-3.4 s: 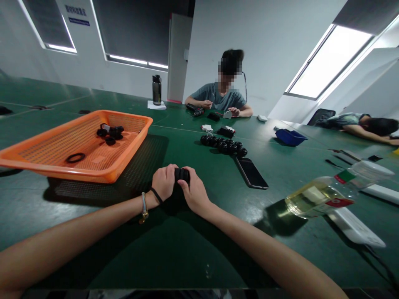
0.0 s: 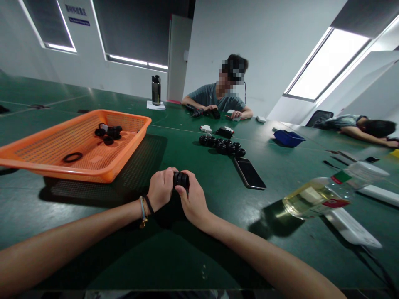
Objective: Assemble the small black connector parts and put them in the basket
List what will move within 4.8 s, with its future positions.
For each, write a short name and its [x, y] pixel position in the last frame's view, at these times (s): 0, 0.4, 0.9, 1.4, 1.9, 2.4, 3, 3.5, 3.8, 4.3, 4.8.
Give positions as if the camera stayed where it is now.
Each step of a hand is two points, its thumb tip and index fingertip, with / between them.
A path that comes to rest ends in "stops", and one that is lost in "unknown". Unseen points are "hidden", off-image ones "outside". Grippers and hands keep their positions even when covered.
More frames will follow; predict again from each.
black round connector assembly: [181, 179] [182, 179] [182, 186] [181, 183] [182, 179] [184, 186] [180, 185] [180, 179] [180, 176] [181, 178] [198, 161]
left hand: [171, 169]/[178, 179] [173, 169]/[178, 180] [181, 174]/[178, 189] [174, 176]/[179, 181] [172, 168]/[179, 181] [182, 170]/[181, 188] [174, 180]/[176, 184] [172, 173]/[177, 180] [172, 167]/[178, 177] [173, 167]/[176, 174] [179, 172]/[181, 171]
right hand: [176, 184]/[179, 174] [177, 182]/[179, 174] [180, 202]/[177, 181] [178, 192]/[179, 176] [180, 181]/[180, 174] [183, 200]/[181, 179] [176, 197]/[177, 179] [177, 182]/[179, 173] [175, 181]/[177, 171] [175, 186]/[179, 171] [194, 164]/[198, 155]

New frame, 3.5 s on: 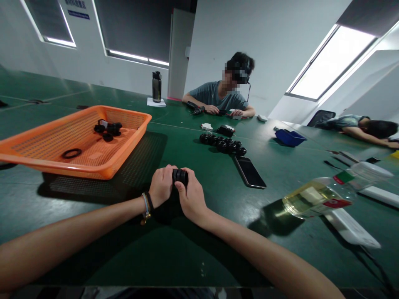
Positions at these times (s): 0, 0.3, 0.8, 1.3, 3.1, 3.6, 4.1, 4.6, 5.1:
black round connector assembly: [180, 176] [179, 174] [181, 175] [199, 159] hidden hidden hidden hidden hidden
black threaded connector body: hidden hidden hidden hidden hidden [118, 136] [123, 106] [193, 177] [190, 177]
black connector cap nut: [108, 137] [108, 137] [108, 137] [108, 137] [108, 137] [108, 137] [108, 137] [108, 137] [126, 140]
left hand: [172, 170]/[177, 178] [171, 165]/[178, 174] [172, 165]/[176, 171] [179, 169]/[181, 169] [118, 134]/[117, 130] [122, 136]/[121, 132] [132, 109]/[127, 105] [197, 187]/[191, 183] [164, 131]/[158, 132]
right hand: [177, 180]/[179, 170] [175, 178]/[177, 169] [175, 183]/[179, 168] [194, 161]/[198, 153] [200, 159]/[198, 157] [200, 159]/[197, 157] [208, 154]/[200, 155] [207, 156]/[203, 158] [210, 160]/[202, 163]

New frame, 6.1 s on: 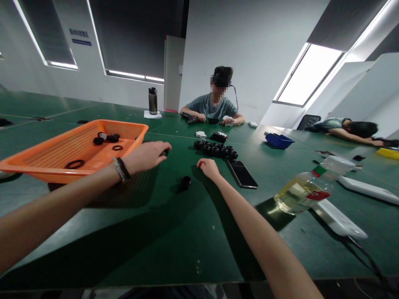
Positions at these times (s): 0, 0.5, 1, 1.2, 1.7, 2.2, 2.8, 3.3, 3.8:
black threaded connector body: [186, 182] [186, 182] [186, 182] [187, 180] [178, 185] [175, 186] [179, 185] stops
black connector cap nut: [165, 152] [170, 179] [168, 180] [168, 180] [170, 187] [167, 187] [170, 184] stops
left hand: [164, 157]/[168, 151] [172, 186]/[179, 174] [172, 184]/[172, 177] [171, 186]/[173, 179] [174, 194]/[175, 185] [174, 194]/[172, 181] [174, 190]/[174, 180] stops
right hand: [203, 165]/[196, 168] [199, 168]/[193, 171] [187, 176]/[187, 174] [184, 186]/[186, 181] [180, 185]/[179, 183] [178, 186]/[177, 183] [179, 193]/[178, 184] stops

